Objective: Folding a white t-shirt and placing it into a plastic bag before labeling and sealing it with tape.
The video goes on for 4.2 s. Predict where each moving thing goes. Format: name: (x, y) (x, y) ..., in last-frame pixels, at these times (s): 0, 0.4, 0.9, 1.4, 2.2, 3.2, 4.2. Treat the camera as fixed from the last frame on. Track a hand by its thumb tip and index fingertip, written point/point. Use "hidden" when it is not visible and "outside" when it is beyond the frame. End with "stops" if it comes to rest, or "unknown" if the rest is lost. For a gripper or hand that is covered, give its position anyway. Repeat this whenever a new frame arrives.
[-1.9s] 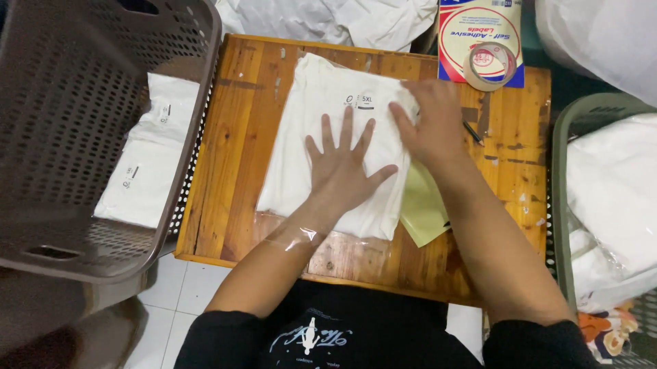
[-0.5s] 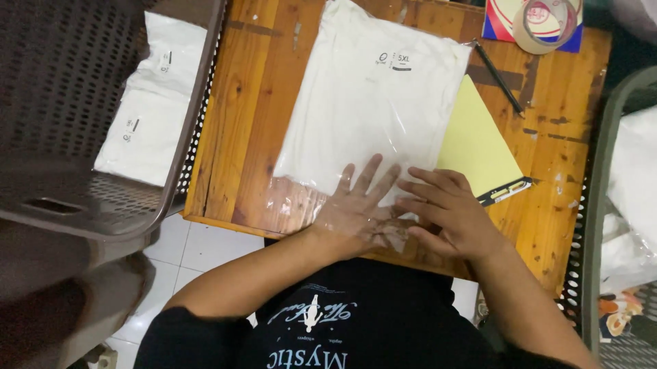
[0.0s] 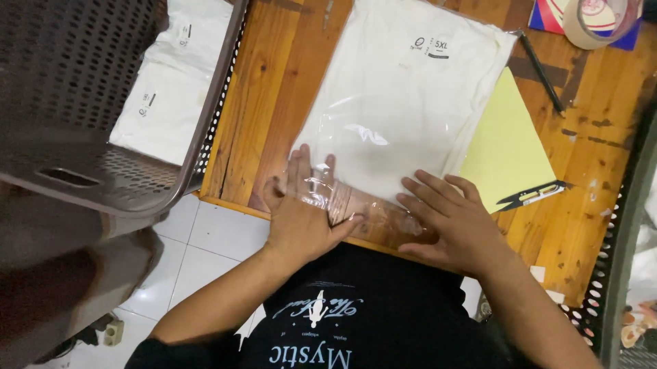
folded white t-shirt in clear plastic bag: (402, 108) (402, 105) (403, 104) (400, 100) (399, 111) (408, 193) (398, 164)
left hand: (361, 222)/(333, 160) (303, 225)/(300, 212) (297, 150)/(298, 130) (296, 163)/(302, 153) (296, 157)/(309, 153) (345, 85)/(339, 48) (351, 43)/(351, 32)
right hand: (397, 249)/(397, 197) (422, 246)/(426, 217) (443, 221)/(434, 213) (440, 220)/(434, 215) (458, 225)/(451, 192) (584, 113)/(555, 101) (506, 76)/(517, 57)

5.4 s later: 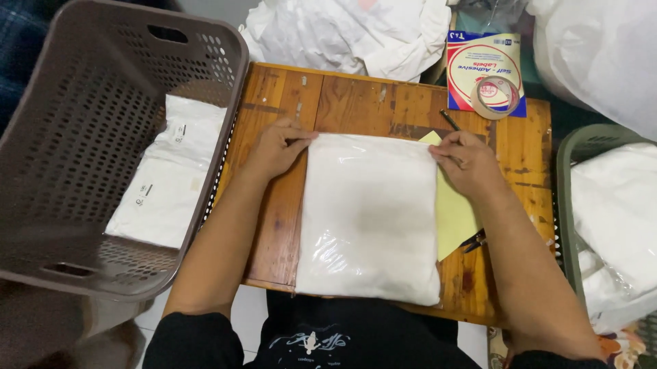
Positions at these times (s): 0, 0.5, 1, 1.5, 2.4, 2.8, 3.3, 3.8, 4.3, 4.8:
folded white t-shirt in clear plastic bag: (370, 217) (371, 219) (372, 219) (371, 219) (369, 225) (367, 225) (367, 199) (365, 189) (352, 204) (355, 202)
left hand: (309, 142)/(315, 136) (306, 153)/(311, 150) (313, 152)/(312, 146) (315, 161)/(331, 124) (319, 150)/(318, 134) (310, 164)/(294, 147) (305, 182)/(305, 169) (286, 218)/(298, 210) (338, 211)/(335, 179) (354, 210)/(333, 171)
right hand: (432, 157)/(431, 151) (438, 157)/(434, 151) (431, 151)/(439, 157) (438, 165)/(437, 143) (422, 195)/(445, 174) (421, 201)/(438, 194) (438, 204)/(441, 197) (433, 205)/(432, 198) (372, 220)/(378, 186) (357, 222)/(376, 185)

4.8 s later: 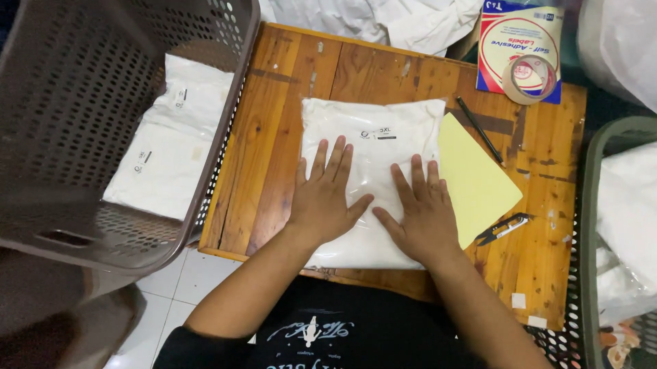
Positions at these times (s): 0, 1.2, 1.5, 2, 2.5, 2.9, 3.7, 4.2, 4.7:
roll of beige masking tape: (529, 79) (529, 79) (529, 79) (531, 78) (406, 164) (404, 143) (416, 156) (427, 144) (431, 143)
left hand: (371, 195)/(350, 150) (393, 142)/(393, 116) (395, 143)/(393, 117) (392, 143)/(385, 118) (415, 209)/(399, 114) (409, 175)/(403, 126) (411, 192)/(416, 145) (397, 167)/(415, 161) (400, 162)/(411, 150)
right hand: (373, 207)/(395, 168) (385, 173)/(396, 141) (382, 177)/(397, 142) (521, 101)/(528, 91) (409, 196)/(412, 186) (411, 175)/(416, 165) (418, 188)/(418, 175) (409, 170)/(411, 168) (413, 169)/(413, 165)

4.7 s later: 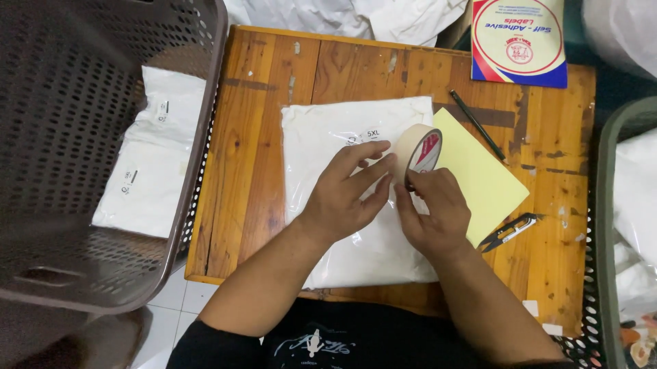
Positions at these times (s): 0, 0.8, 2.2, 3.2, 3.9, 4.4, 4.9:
roll of beige masking tape: (418, 154) (407, 156) (399, 175) (408, 173) (419, 166) stops
left hand: (386, 175)/(396, 164) (380, 170)/(384, 162) (378, 177)/(372, 179) (381, 180)/(391, 165) (390, 168)/(394, 167) (391, 170)/(398, 164) (387, 169)/(402, 163)
right hand: (400, 182)/(400, 178) (398, 184)/(398, 177) (378, 201)/(380, 190) (387, 196)/(392, 189) (400, 185)/(401, 179) stops

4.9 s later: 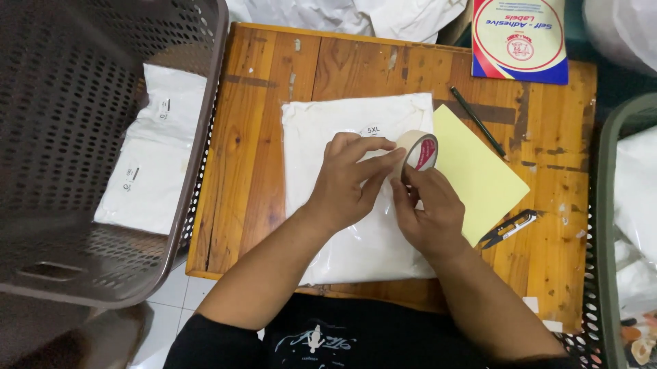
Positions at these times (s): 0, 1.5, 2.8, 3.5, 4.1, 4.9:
roll of beige masking tape: (415, 157) (413, 153) (402, 159) (395, 167) (392, 162) (392, 161)
left hand: (386, 164)/(401, 158) (388, 163)/(396, 156) (378, 169)/(380, 164) (378, 176)/(370, 180) (381, 165)/(383, 164) (386, 168)/(385, 172)
right hand: (397, 178)/(399, 172) (400, 178)/(402, 174) (396, 183)/(395, 174) (387, 187)/(388, 180) (390, 185)/(391, 177) (394, 184)/(403, 164)

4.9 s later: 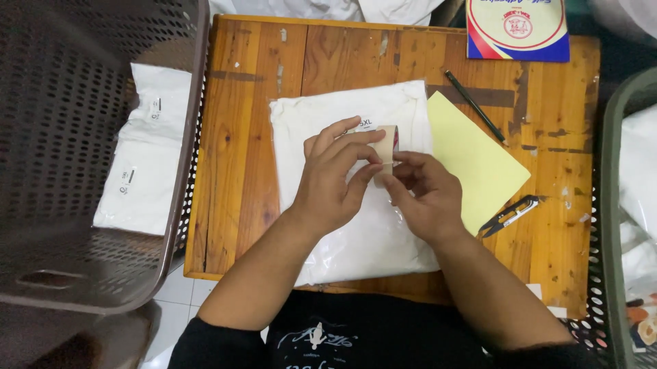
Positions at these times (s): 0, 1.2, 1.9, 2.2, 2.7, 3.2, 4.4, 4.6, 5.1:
roll of beige masking tape: (385, 154) (393, 186) (396, 200) (394, 206) (390, 207) (388, 208) (390, 189) (391, 192) (390, 196)
black thread snips: (510, 215) (510, 215) (510, 215) (510, 215) (510, 215) (510, 215) (514, 230) (551, 243) (464, 192)
left hand: (378, 162)/(377, 166) (409, 213)/(406, 150) (407, 205)/(405, 169) (408, 208)/(402, 174) (408, 204)/(416, 175) (405, 205)/(410, 169) (401, 206)/(400, 149) (405, 211)/(406, 155) (406, 212)/(413, 161)
right hand: (389, 177)/(397, 155) (417, 156)/(413, 162) (422, 154)/(422, 158) (422, 154)/(421, 159) (418, 154)/(416, 158) (410, 155)/(411, 155) (524, 246)/(520, 219) (562, 259)/(554, 234) (462, 196)/(450, 182)

